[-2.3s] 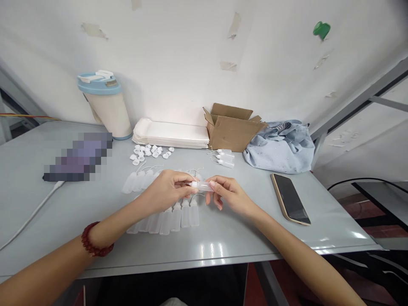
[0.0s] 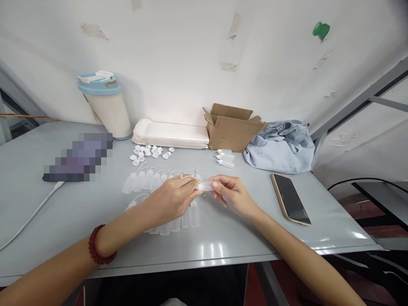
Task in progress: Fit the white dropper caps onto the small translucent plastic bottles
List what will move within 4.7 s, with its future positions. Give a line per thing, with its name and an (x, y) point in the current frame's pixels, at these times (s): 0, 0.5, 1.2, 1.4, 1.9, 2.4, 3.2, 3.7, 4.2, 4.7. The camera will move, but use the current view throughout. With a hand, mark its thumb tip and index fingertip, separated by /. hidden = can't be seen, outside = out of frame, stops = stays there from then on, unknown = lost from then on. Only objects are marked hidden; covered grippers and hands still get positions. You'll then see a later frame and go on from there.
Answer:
small translucent plastic bottle: (208, 186) (210, 186) (208, 188) (208, 188) (214, 175) (223, 168) (223, 165) (222, 166) stops
white dropper cap: (200, 187) (200, 187) (200, 189) (200, 189) (208, 174) (214, 166) (217, 163) stops
left hand: (199, 190)/(198, 196) (202, 186)/(193, 206) (201, 192)/(199, 202) (199, 192)/(199, 198) (186, 175)/(186, 179) (136, 157)/(136, 160) (138, 162)/(138, 162) unknown
right hand: (212, 182)/(206, 187) (210, 186)/(203, 185) (211, 184)/(205, 189) (210, 183)/(206, 190) (220, 171)/(216, 180) (221, 170)/(220, 167) (222, 169)/(226, 169) (226, 170)/(223, 170) (213, 179)/(209, 174) (210, 187)/(197, 185)

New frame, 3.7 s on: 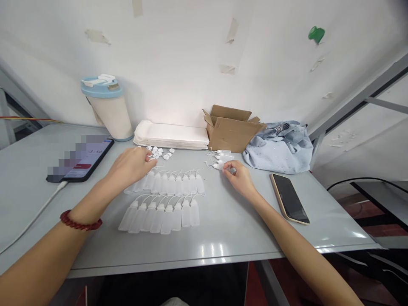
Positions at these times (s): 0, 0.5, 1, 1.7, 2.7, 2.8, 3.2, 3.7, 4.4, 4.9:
small translucent plastic bottle: (201, 184) (201, 184) (200, 184) (205, 178) (198, 185) (199, 185) (202, 183) (208, 184) stops
white dropper cap: hidden (167, 163) (171, 164) (185, 172) (194, 172) (196, 174) (198, 175) (200, 180) (200, 186) (201, 186)
right hand: (226, 170)/(223, 170) (213, 179)/(208, 174) (210, 187)/(197, 185) (209, 187)/(201, 185) (203, 199)/(201, 199) (203, 200)/(202, 200) (207, 194)/(206, 194) (214, 182)/(215, 186) (215, 180)/(213, 185) (215, 178)/(214, 185)

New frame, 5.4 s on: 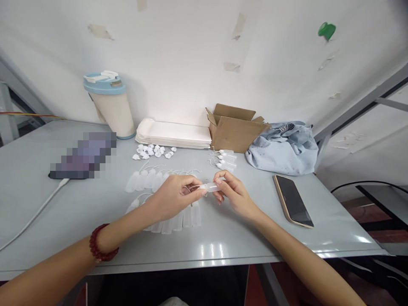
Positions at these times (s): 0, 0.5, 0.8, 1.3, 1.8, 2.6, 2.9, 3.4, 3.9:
left hand: (207, 190)/(205, 196) (208, 189)/(204, 198) (208, 190)/(200, 205) (204, 194)/(202, 199) (208, 187)/(203, 202) (206, 194)/(197, 204) (207, 194)/(202, 201) (207, 191)/(201, 204) (205, 194)/(195, 208)
right hand: (217, 179)/(215, 186) (216, 179)/(216, 186) (216, 179)/(215, 186) (214, 179)/(213, 188) (211, 189)/(206, 185) (214, 188)/(210, 193) (214, 186)/(212, 195) (210, 190)/(204, 191) (211, 188)/(210, 198)

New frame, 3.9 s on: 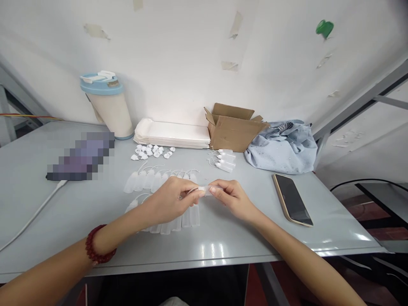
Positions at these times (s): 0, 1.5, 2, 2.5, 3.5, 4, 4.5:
small translucent plastic bottle: (209, 190) (226, 161) (226, 166) stops
white dropper cap: (201, 190) (219, 158) (218, 164) stops
small translucent plastic bottle: (195, 217) (195, 217) (195, 217) (195, 217) (204, 217) (203, 195) (203, 194)
white dropper cap: hidden hidden hidden hidden (182, 171) (192, 181) (195, 184)
left hand: (204, 194)/(194, 209) (130, 160)/(136, 156) (132, 159)/(137, 157) unknown
right hand: (210, 188)/(209, 198) (232, 161)/(230, 155) (231, 163)/(229, 155) (221, 172)/(217, 167) (200, 214)/(196, 218) (208, 196)/(198, 195) (206, 202)/(198, 201)

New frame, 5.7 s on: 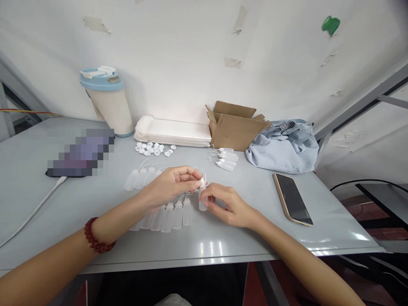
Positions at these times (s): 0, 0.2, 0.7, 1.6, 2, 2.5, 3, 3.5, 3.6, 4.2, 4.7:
small translucent plastic bottle: (203, 200) (203, 201) (204, 201) (215, 186) stops
left hand: (204, 183)/(202, 181) (204, 183)/(202, 182) (204, 184)/(203, 182) (205, 185)/(204, 190) (206, 188)/(205, 192) (205, 186)/(203, 194) (207, 194)/(203, 196) (208, 190)/(200, 205) (208, 191)/(201, 204) (207, 191)/(202, 196) (206, 184)/(202, 200)
right hand: (209, 204)/(201, 206) (209, 205)/(201, 207) (208, 203)/(202, 207) (212, 190)/(211, 192) (214, 190)/(212, 191) (213, 186)/(210, 189) (213, 184)/(209, 189) (214, 184)/(208, 188) (214, 184)/(208, 188) (209, 188)/(205, 186) (209, 188)/(203, 185)

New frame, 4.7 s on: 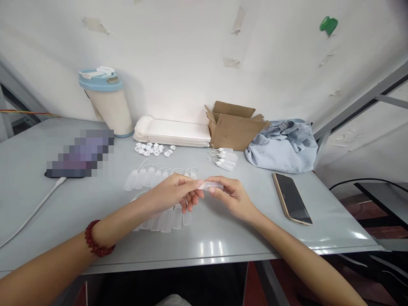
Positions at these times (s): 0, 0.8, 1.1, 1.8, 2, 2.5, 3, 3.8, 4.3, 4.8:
small translucent plastic bottle: (213, 185) (213, 187) (211, 188) (213, 185) (212, 186) (211, 188) (213, 186) (211, 188) (216, 171) (220, 166)
white dropper cap: (201, 185) (202, 187) (203, 188) (202, 186) (202, 187) (203, 188) (202, 186) (203, 188) (209, 168) (213, 165)
left hand: (205, 184)/(202, 200) (205, 185)/(196, 201) (206, 190)/(195, 204) (204, 186)/(196, 203) (205, 188)/(193, 204) (204, 191)/(198, 201) (204, 181)/(194, 201) (206, 188)/(199, 199) (186, 166)/(182, 172) (164, 158)/(171, 158)
right hand: (209, 188)/(203, 185) (208, 188)/(205, 192) (210, 186)/(207, 195) (211, 187)/(206, 187) (210, 187)/(206, 189) (213, 183)/(215, 198) (211, 187)/(206, 188) (214, 181)/(216, 198) (220, 170)/(213, 172) (223, 169)/(219, 159)

